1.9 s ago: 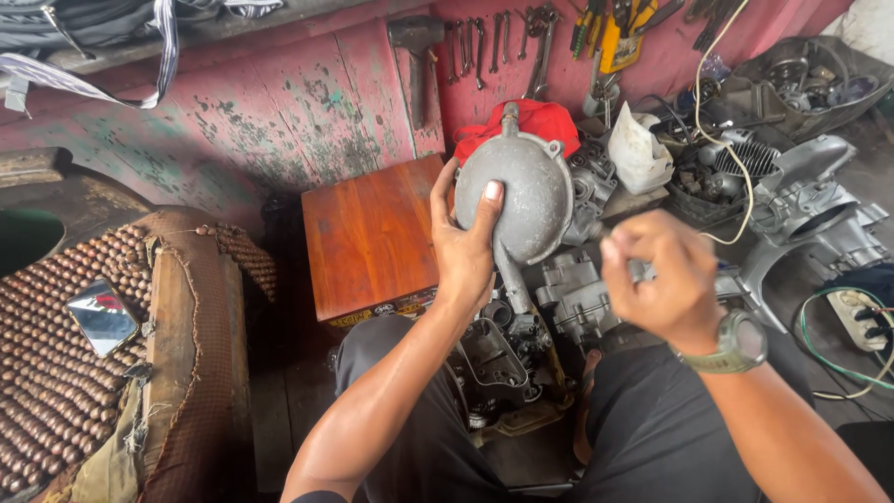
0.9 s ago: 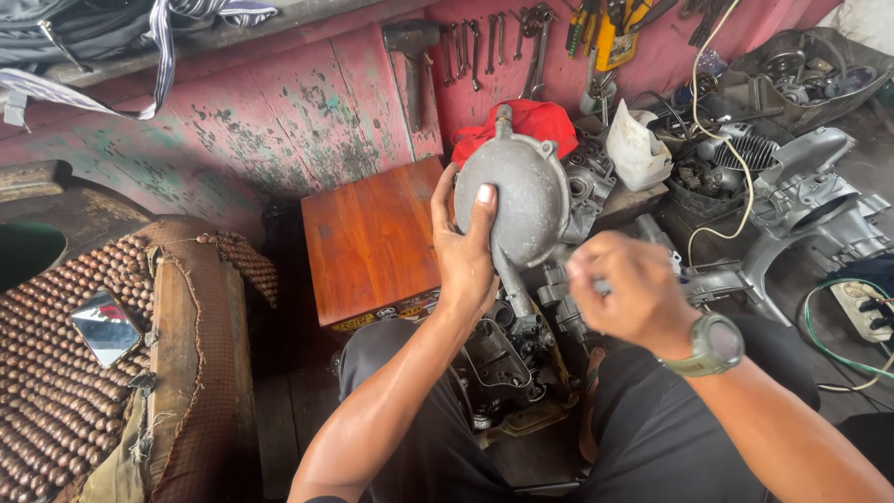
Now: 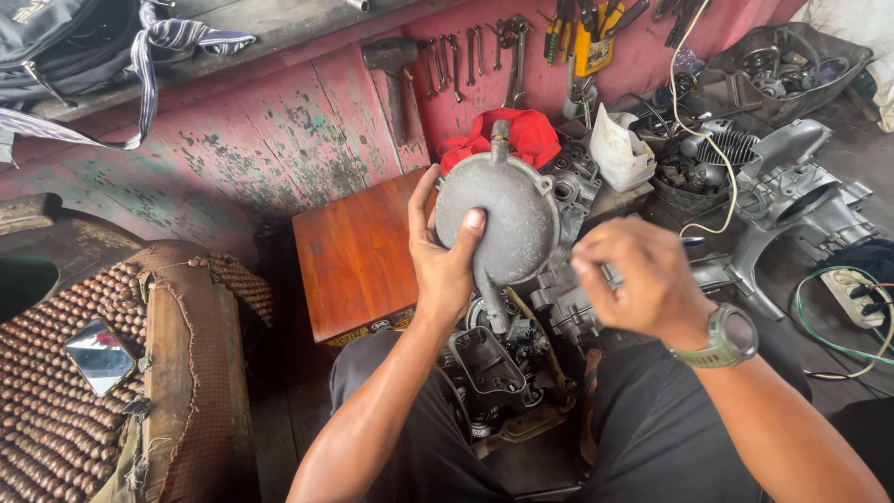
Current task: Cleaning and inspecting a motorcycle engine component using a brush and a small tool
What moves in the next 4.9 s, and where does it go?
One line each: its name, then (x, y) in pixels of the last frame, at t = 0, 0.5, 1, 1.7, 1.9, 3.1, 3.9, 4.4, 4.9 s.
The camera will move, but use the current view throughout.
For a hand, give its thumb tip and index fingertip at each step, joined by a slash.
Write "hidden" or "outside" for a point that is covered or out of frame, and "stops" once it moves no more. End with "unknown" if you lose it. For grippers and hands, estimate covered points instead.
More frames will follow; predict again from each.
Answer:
round gray metal engine cover: (497, 218) (502, 227) (505, 232) (513, 243) (513, 242) (530, 245) stops
blue-handled toothbrush: (636, 249) (625, 242) (626, 245) (633, 237) (630, 238) (625, 226) (638, 218) (625, 233) (655, 207)
left hand: (475, 215)/(429, 174) (485, 223)/(449, 187) (495, 233)/(453, 196) (527, 264)/(477, 209) (528, 265)/(480, 210) (557, 266)/(504, 217) (561, 265)/(510, 216) (561, 269)/(512, 220) (559, 268)/(501, 222)
right hand: (580, 261)/(584, 256) (591, 238)/(583, 234) (593, 242)/(599, 250) (609, 232)/(607, 230) (604, 235)/(606, 236) (580, 220)/(583, 238) (599, 206)/(601, 224) (567, 222)/(572, 243) (640, 207)/(642, 213)

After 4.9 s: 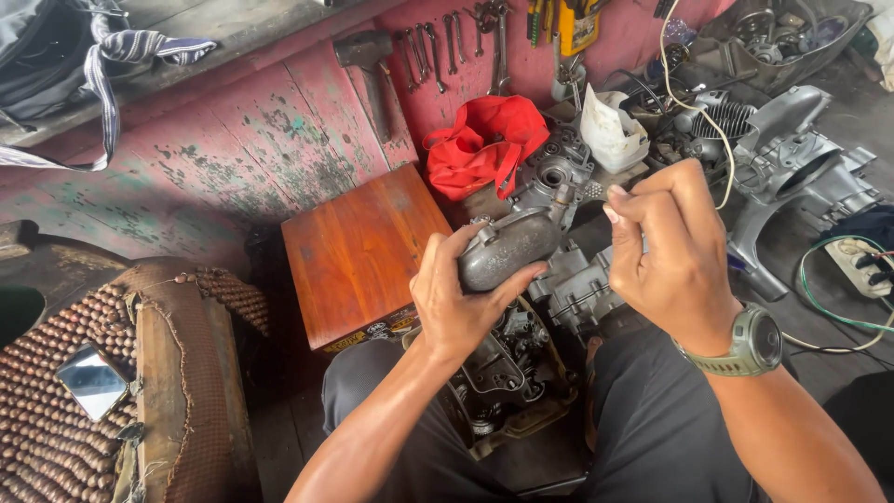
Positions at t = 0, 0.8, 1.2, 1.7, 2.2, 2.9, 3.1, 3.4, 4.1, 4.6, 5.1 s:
round gray metal engine cover: (510, 247) (512, 248) (513, 251) (514, 258) (509, 258) (519, 261) (521, 255) (516, 247) (513, 242) (517, 236) (508, 229)
blue-handled toothbrush: (636, 203) (633, 227) (608, 205) (590, 200) (582, 211) (595, 202) (608, 205) (601, 215) (596, 242) (594, 251) (594, 219)
left hand: (541, 269)/(475, 227) (544, 270)/(485, 225) (546, 272)/(488, 224) (548, 272)/(498, 226) (546, 273)/(500, 228) (534, 268)/(501, 225) (522, 269)/(505, 223) (525, 264)/(505, 218) (512, 276)/(499, 209) (512, 290)/(501, 208) (455, 234)/(463, 206)
right hand: (619, 203)/(622, 210) (580, 215)/(589, 218) (560, 216)/(562, 234) (548, 230)/(539, 247) (547, 244)/(532, 264) (556, 217)/(546, 236) (558, 224)/(552, 239) (560, 228)/(549, 243) (530, 241)/(530, 261) (530, 255)/(521, 278) (597, 203)/(606, 191)

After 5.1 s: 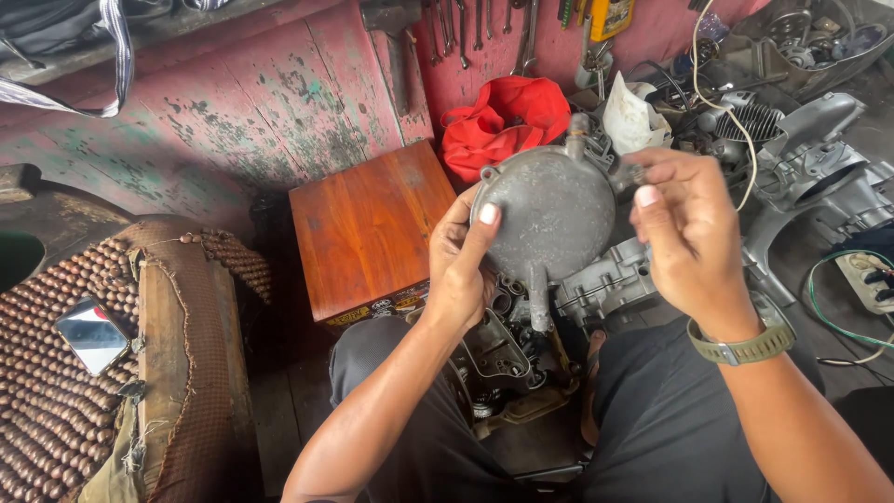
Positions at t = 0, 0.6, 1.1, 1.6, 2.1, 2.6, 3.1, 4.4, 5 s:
round gray metal engine cover: (545, 212) (532, 209) (531, 209) (535, 211) (545, 208) (554, 213) (536, 233) (542, 254) (527, 246)
blue-handled toothbrush: (637, 210) (623, 244) (620, 248) (626, 246) (634, 247) (628, 252) (677, 220) (668, 224) (661, 235)
left hand: (490, 213)/(498, 186) (481, 204)/(488, 180) (482, 203)/(486, 180) (482, 205)/(485, 178) (494, 200)/(488, 169) (550, 226)/(496, 181) (463, 213)/(577, 193) (456, 220)/(533, 205) (437, 223)/(508, 196)
right hand: (643, 193)/(653, 181) (625, 199)/(618, 190) (593, 226)/(615, 206) (595, 232)/(620, 206) (601, 226)/(629, 204) (596, 225)/(607, 207) (680, 218)/(681, 166) (649, 219)/(648, 205) (631, 229)/(611, 226)

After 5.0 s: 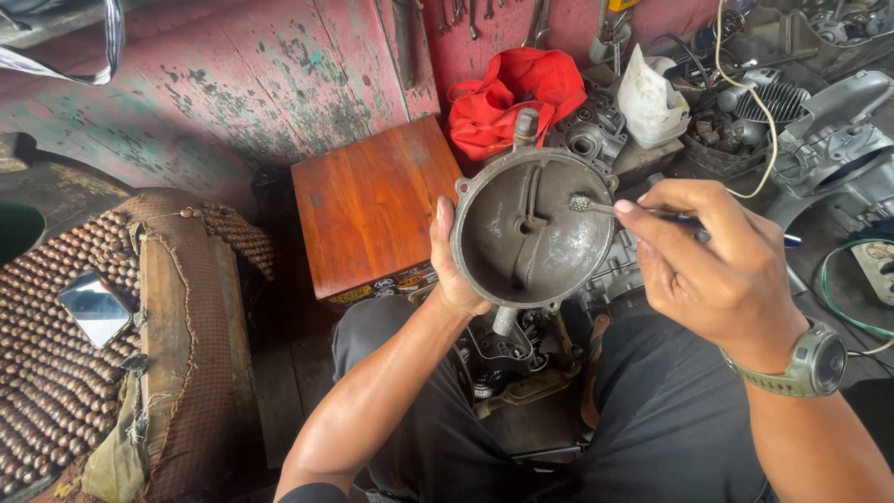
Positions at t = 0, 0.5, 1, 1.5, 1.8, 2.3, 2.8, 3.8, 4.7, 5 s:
blue-handled toothbrush: (677, 221) (644, 254) (659, 241) (619, 276) (620, 270) (615, 264) (611, 266) (584, 273) (600, 268) (611, 261)
left hand: (440, 202)/(516, 175) (438, 211)/(515, 172) (456, 249)/(544, 146) (459, 258)/(546, 175) (454, 260)/(535, 158) (450, 263)/(536, 162) (452, 263)/(527, 156) (453, 267)/(523, 160) (464, 286)/(538, 163) (453, 286)/(525, 165)
right hand: (645, 213)/(624, 209) (609, 255)/(581, 251) (624, 229)/(594, 230) (581, 283)/(559, 280) (589, 271)/(561, 267) (581, 265)/(556, 256) (574, 264)/(553, 254) (562, 279)/(539, 259) (571, 280)/(561, 266) (588, 268)/(577, 265)

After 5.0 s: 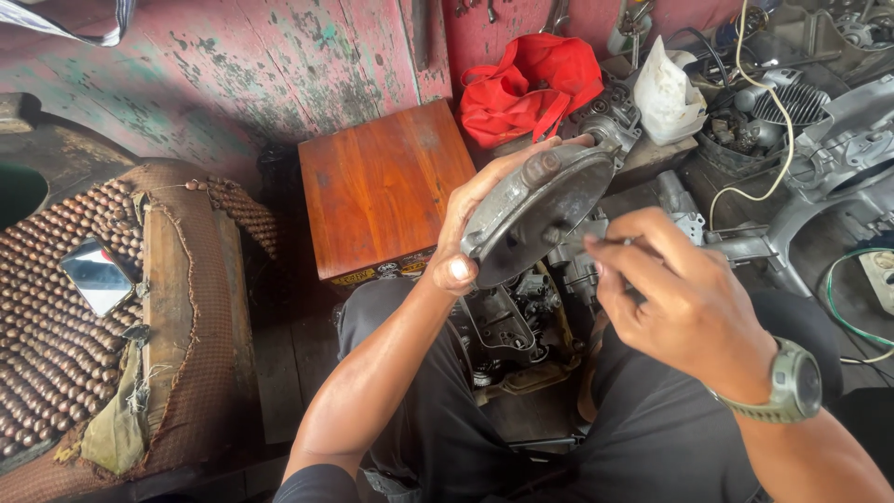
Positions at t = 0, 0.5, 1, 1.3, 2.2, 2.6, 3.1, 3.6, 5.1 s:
blue-handled toothbrush: (629, 251) (611, 267) (612, 277) (615, 274) (601, 277) (627, 250) (598, 262) (603, 264) (618, 277)
left hand: (471, 268)/(550, 147) (481, 276)/(561, 151) (486, 278)/(561, 151) (480, 273)/(554, 149) (474, 275)/(549, 145) (465, 271)/(544, 141) (463, 273)/(528, 135) (472, 287)/(538, 142) (479, 287)/(553, 150)
right hand: (605, 258)/(593, 254) (583, 267)/(575, 259) (574, 275)/(569, 262) (581, 270)/(573, 264) (566, 276)/(563, 269) (602, 256)/(601, 251) (567, 264)/(574, 269) (569, 261)/(586, 278) (566, 269)/(580, 282)

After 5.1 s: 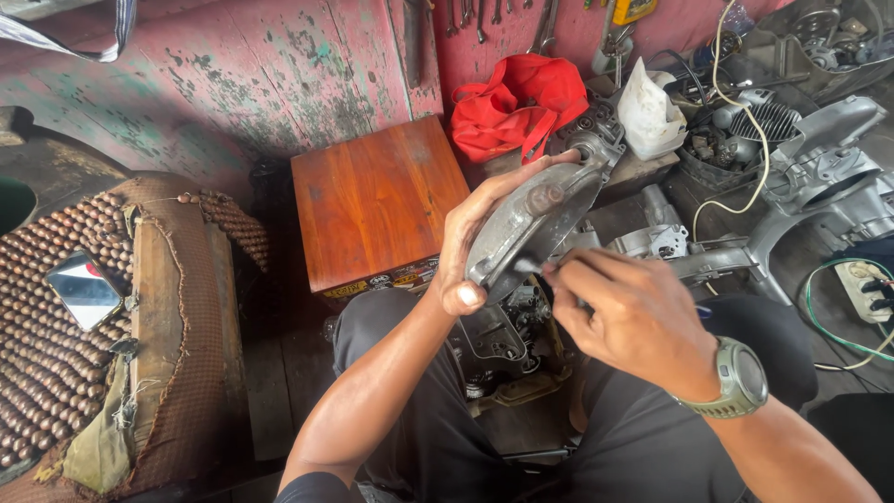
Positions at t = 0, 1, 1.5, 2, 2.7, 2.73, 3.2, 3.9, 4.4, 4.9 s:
round gray metal engine cover: (534, 228) (518, 175) (556, 201) (551, 207) (556, 207) (556, 206) (559, 217) stops
blue-handled toothbrush: (608, 286) (670, 206) (680, 230) (646, 257) (655, 247) (655, 246) (652, 252) (624, 266) (628, 266) (618, 272)
left hand: (476, 294)/(545, 165) (438, 161)/(543, 129) (497, 237)/(544, 151) (500, 279)/(550, 179) (498, 282)/(550, 174) (498, 283)/(549, 175) (496, 292)/(551, 178) stops
right hand: (558, 279)/(571, 292) (659, 201)/(647, 186) (621, 219)/(608, 216) (577, 246)/(584, 263) (592, 244)/(571, 245) (588, 247)/(567, 249) (591, 254)/(576, 267) (570, 270)/(555, 287) (568, 273)/(559, 283) (567, 279)/(550, 290)

